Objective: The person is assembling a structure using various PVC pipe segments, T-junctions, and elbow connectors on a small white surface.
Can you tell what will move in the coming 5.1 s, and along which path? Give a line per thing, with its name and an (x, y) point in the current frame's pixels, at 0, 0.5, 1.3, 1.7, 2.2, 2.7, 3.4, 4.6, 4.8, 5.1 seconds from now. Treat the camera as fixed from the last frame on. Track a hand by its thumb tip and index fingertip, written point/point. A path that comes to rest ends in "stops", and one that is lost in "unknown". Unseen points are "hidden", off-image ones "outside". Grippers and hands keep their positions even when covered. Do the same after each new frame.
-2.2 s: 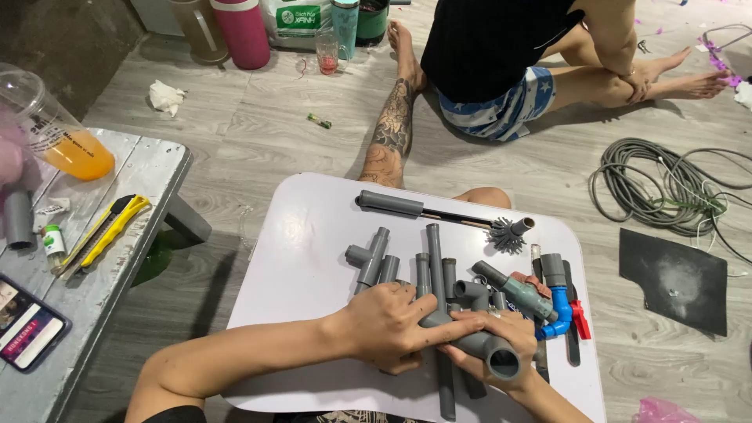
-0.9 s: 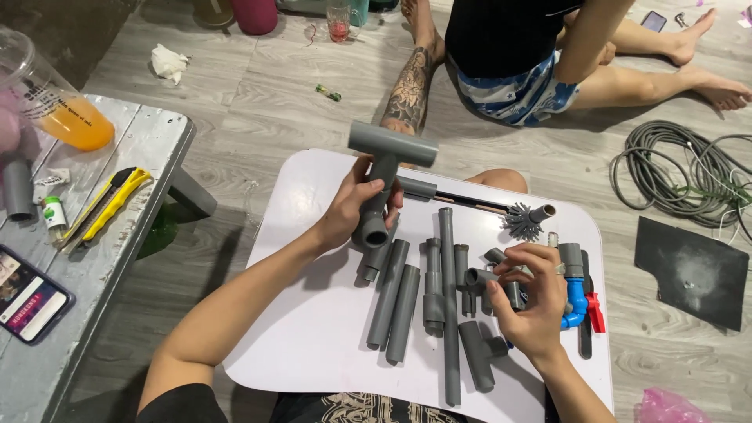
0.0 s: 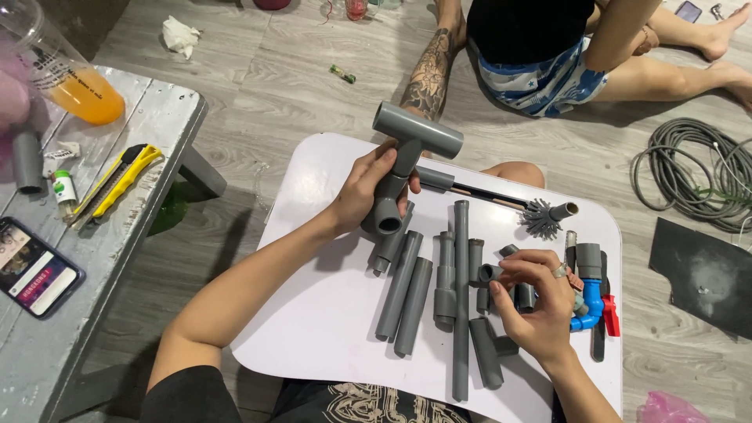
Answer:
gray PVC double T-junction assembly: (401, 168) (402, 156) (386, 190) (418, 249) (445, 274) (470, 282) (465, 294) (466, 291) stops
left hand: (393, 153)/(417, 157) (398, 160)/(415, 136) (343, 143)/(395, 192) (370, 224)/(412, 255) (403, 241)/(453, 261) (454, 288)/(470, 268) (464, 308)/(464, 283) (462, 305)/(463, 279) stops
right hand: (493, 284)/(503, 266) (494, 283)/(502, 269) (498, 286)/(503, 273) (478, 307)/(489, 281) (485, 316)/(486, 283) (477, 305)/(482, 270) (471, 312)/(465, 278) (472, 306)/(467, 277) (469, 302)/(466, 274) (471, 299)/(467, 274)

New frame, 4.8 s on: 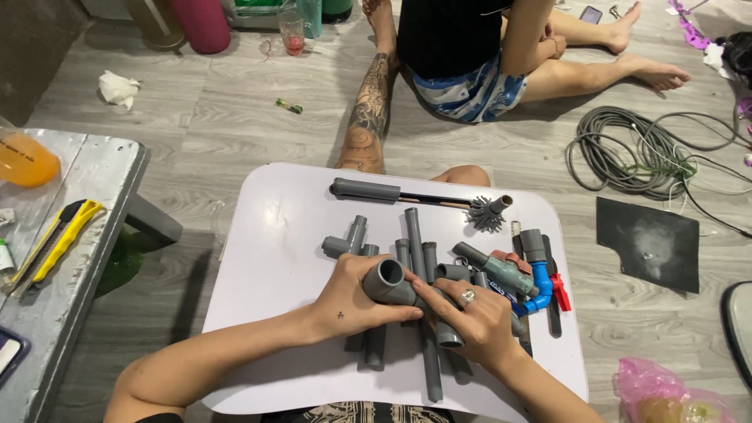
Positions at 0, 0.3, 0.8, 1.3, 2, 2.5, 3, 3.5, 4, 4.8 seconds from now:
gray PVC double T-junction assembly: (414, 297) (413, 296) (414, 293) (415, 294) (420, 283) (457, 253) (458, 251) (472, 240) (477, 233) (443, 255)
small gray PVC T-fitting with pipe stubs: (350, 242) (350, 242) (350, 242) (350, 242) (350, 242) (350, 242) (351, 252) (360, 223) (370, 230) (355, 234)
left hand: (413, 314)/(412, 286) (412, 312)/(411, 286) (414, 312)/(410, 284) (413, 309)/(409, 280) (409, 305)/(407, 248) (350, 214)/(361, 197) (367, 243)/(360, 214) (354, 241)/(381, 208) (377, 230)/(390, 211) (388, 246)/(382, 211)
right hand: (425, 309)/(416, 282) (427, 306)/(417, 282) (427, 308)/(420, 281) (427, 308)/(416, 278) (440, 313)/(429, 275) (447, 287)/(466, 236) (447, 284)/(465, 233) (453, 282)/(477, 227) (489, 286)/(481, 222) (448, 311)/(452, 240)

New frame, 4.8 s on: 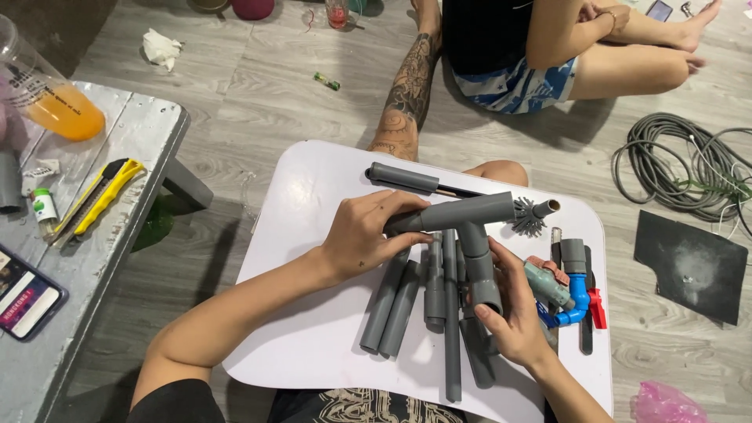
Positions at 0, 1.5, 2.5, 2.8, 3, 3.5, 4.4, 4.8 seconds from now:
gray PVC double T-junction assembly: (477, 255) (514, 247) (516, 238) (511, 238) (512, 237) (506, 233) (502, 240) (505, 240)
short gray PVC pipe with rimmed end: (404, 179) (404, 179) (404, 179) (407, 179) (406, 178) (403, 182) (432, 184) (436, 186)
small gray PVC T-fitting with pipe stubs: (397, 223) (398, 227) (381, 237) stops
left hand: (426, 239)/(426, 203) (407, 232)/(402, 219) (402, 188)/(396, 197) (369, 193)/(394, 163) (377, 190)/(390, 165) (371, 182)/(387, 167) (395, 190)/(409, 168) (394, 187)/(413, 171)
right hand: (478, 311)/(488, 241) (499, 298)/(535, 228) (517, 287)/(527, 230) (513, 287)/(522, 230) (513, 285)/(524, 228) (505, 283)/(515, 227) (491, 288)/(515, 228) (494, 290)/(520, 225)

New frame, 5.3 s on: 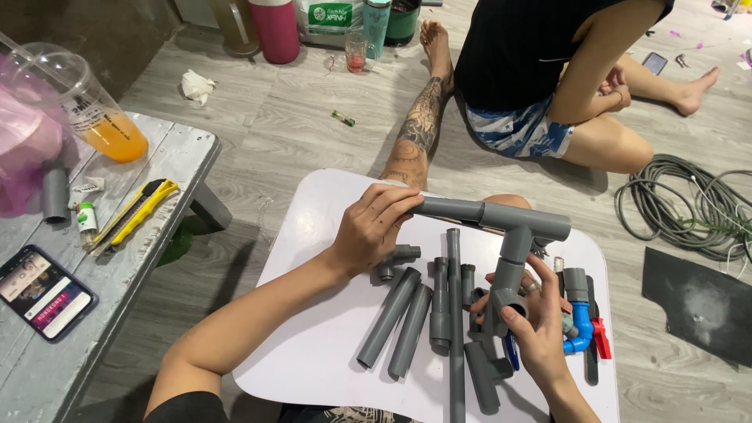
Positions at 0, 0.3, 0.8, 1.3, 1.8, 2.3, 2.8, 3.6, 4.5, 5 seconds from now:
gray PVC double T-junction assembly: (511, 261) (511, 259) (502, 262) (464, 280) (462, 284) (461, 281) (460, 283) (569, 269) (547, 268) (552, 265)
short gray PVC pipe with rimmed end: (447, 208) (444, 206) (435, 212) (413, 239) (404, 248) (408, 242) (406, 246) (543, 179) (500, 191) (506, 186)
gray straight PVC pipe, medium length: (389, 317) (389, 317) (389, 317) (389, 317) (389, 317) (389, 317) (389, 317) (389, 317) (392, 321) (398, 300)
left hand: (408, 212)/(423, 197) (408, 209)/(422, 195) (413, 215)/(427, 196) (440, 262)/(450, 217) (426, 251)/(417, 227) (437, 256)/(441, 211) (429, 253)/(421, 225) (406, 230)/(428, 221) (422, 279)/(409, 268) (420, 234)/(412, 244)
right hand: (501, 310)/(528, 248) (501, 310)/(525, 246) (494, 314)/(517, 250) (460, 344)/(475, 267) (463, 341)/(470, 268) (461, 338)/(470, 266) (461, 343)/(471, 269) (551, 316)/(558, 258) (536, 317)/(531, 257) (549, 314)/(538, 252)

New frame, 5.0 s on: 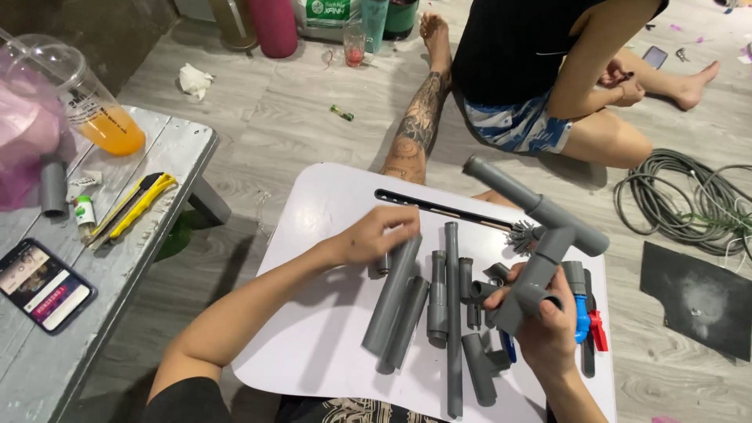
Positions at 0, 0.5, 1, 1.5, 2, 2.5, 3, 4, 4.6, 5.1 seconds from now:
gray PVC double T-junction assembly: (545, 260) (561, 259) (587, 272) (605, 271) (610, 274) (602, 275) (559, 281) (493, 254) (407, 147) (391, 152)
short gray PVC pipe with rimmed end: (501, 182) (533, 176) (633, 188) (661, 198) (674, 202) (675, 204) (630, 206) (554, 176) (348, 65) (346, 102)
gray straight PVC pipe, medium length: (392, 294) (441, 236) (461, 230) (477, 230) (482, 231) (473, 238) (431, 245) (376, 229) (365, 253) (360, 260)
left hand: (415, 230)/(407, 240) (394, 189)/(402, 196) (388, 206)/(387, 196) (404, 230)/(404, 222) (408, 238)/(407, 232) (419, 249)/(421, 242) (433, 257)/(455, 236) (432, 249)/(421, 227) (404, 209)/(373, 192) (385, 203)/(390, 192)
right hand: (542, 307)/(532, 247) (547, 304)/(550, 249) (567, 292)/(575, 257) (596, 293)/(593, 252) (589, 290)/(599, 255) (564, 295)/(593, 256) (558, 297)/(546, 270) (485, 308)/(499, 262) (486, 306)/(505, 265) (474, 311)/(477, 296)

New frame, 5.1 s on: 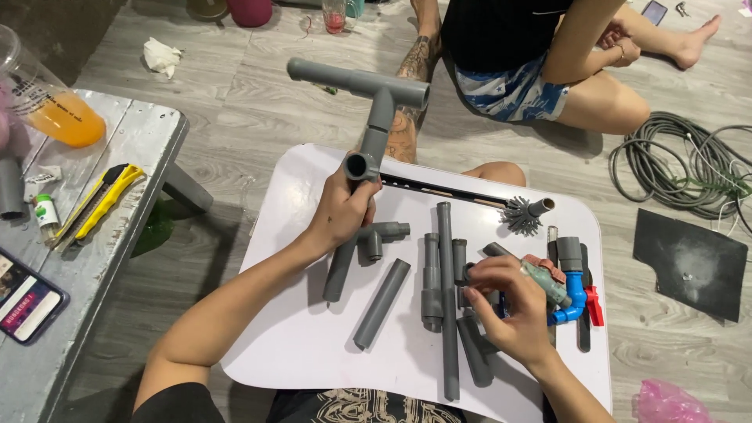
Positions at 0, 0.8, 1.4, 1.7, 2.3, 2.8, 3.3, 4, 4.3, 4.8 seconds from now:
gray PVC double T-junction assembly: (376, 129) (370, 138) (392, 152) (390, 150) (395, 154) (400, 158) stops
short gray PVC pipe with rimmed end: (323, 74) (291, 81) (324, 76) (323, 79) (334, 82) (341, 82) stops
gray straight PVC pipe, medium length: (343, 253) (355, 270) (354, 277) (352, 276) (351, 279) (349, 282) (346, 283) (342, 284) (339, 284) (336, 288)
gray straight PVC pipe, shorter: (382, 303) (382, 303) (382, 303) (382, 303) (382, 303) (382, 303) (382, 303) (382, 303) (382, 303) (370, 335)
gray PVC T-junction: (476, 351) (476, 351) (476, 351) (476, 351) (476, 351) (485, 347) (481, 329) (471, 349) stops
left hand: (372, 186)/(378, 173) (372, 201)/(370, 158) (382, 214)/(392, 168) (382, 213)/(391, 168) (388, 216)/(393, 172) (388, 218)/(397, 177) (386, 221)/(397, 177) (383, 218)/(393, 179) (381, 219)/(391, 176) (387, 222)/(390, 184)
right hand: (469, 295)/(472, 280) (462, 295)/(455, 300) (549, 254)/(533, 253) (590, 257)/(576, 257) (517, 326)/(513, 310) (492, 389)/(490, 339) (473, 362)/(491, 314) (489, 272)/(485, 251) (444, 297)/(425, 289) (383, 331)/(367, 318)

